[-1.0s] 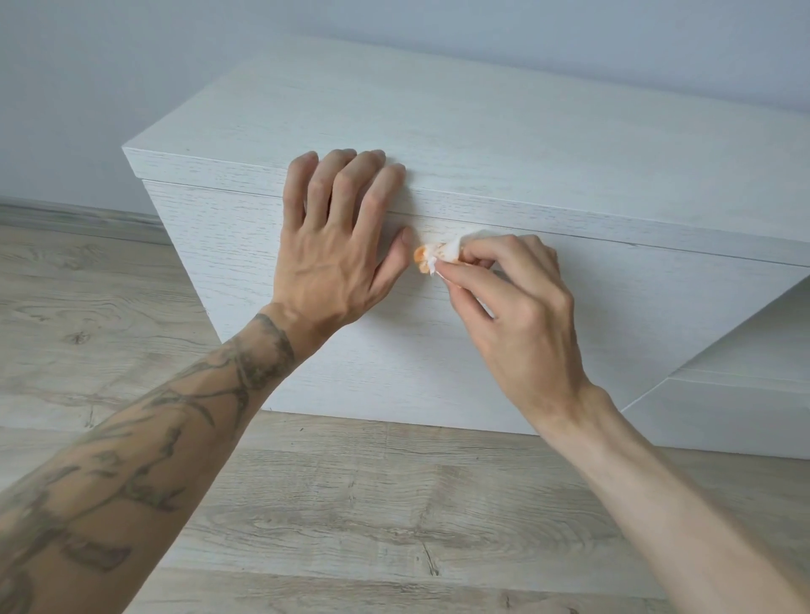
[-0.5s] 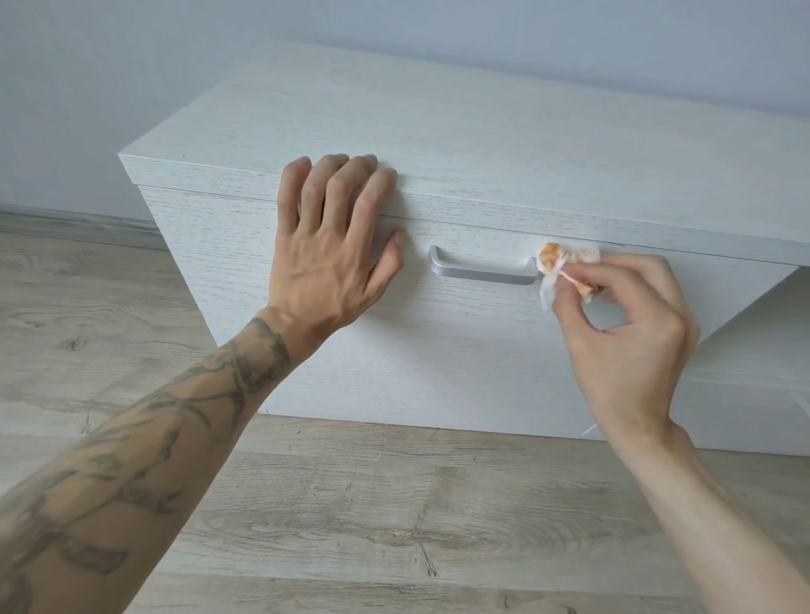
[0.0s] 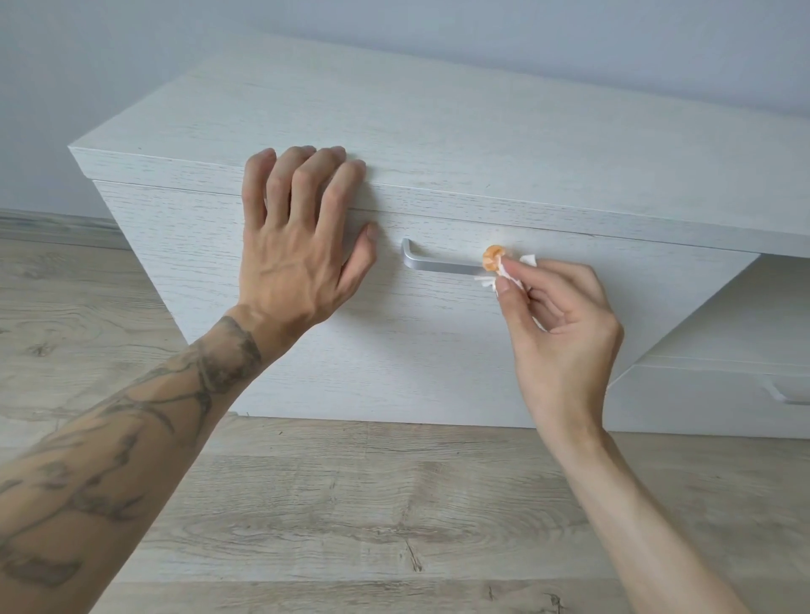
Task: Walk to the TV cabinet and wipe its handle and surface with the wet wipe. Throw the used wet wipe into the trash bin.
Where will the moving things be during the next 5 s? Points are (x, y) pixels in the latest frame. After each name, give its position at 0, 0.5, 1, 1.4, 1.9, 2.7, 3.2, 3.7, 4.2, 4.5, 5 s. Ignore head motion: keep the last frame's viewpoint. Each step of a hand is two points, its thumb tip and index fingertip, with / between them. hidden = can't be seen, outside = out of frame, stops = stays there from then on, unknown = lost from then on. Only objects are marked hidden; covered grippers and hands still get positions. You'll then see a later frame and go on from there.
white wet wipe with orange stain: (499, 266) (505, 265) (488, 265) (407, 249) (428, 255) outside hidden hidden hidden hidden hidden
left hand: (357, 213)/(333, 161) (361, 214)/(337, 161) (359, 214)/(335, 161) (361, 215)/(335, 160) (360, 216)/(338, 162) outside unknown
right hand: (506, 283)/(506, 260) (519, 282)/(520, 249) (501, 281)/(503, 262) (408, 259)/(408, 252) (461, 270)/(459, 264) outside unknown

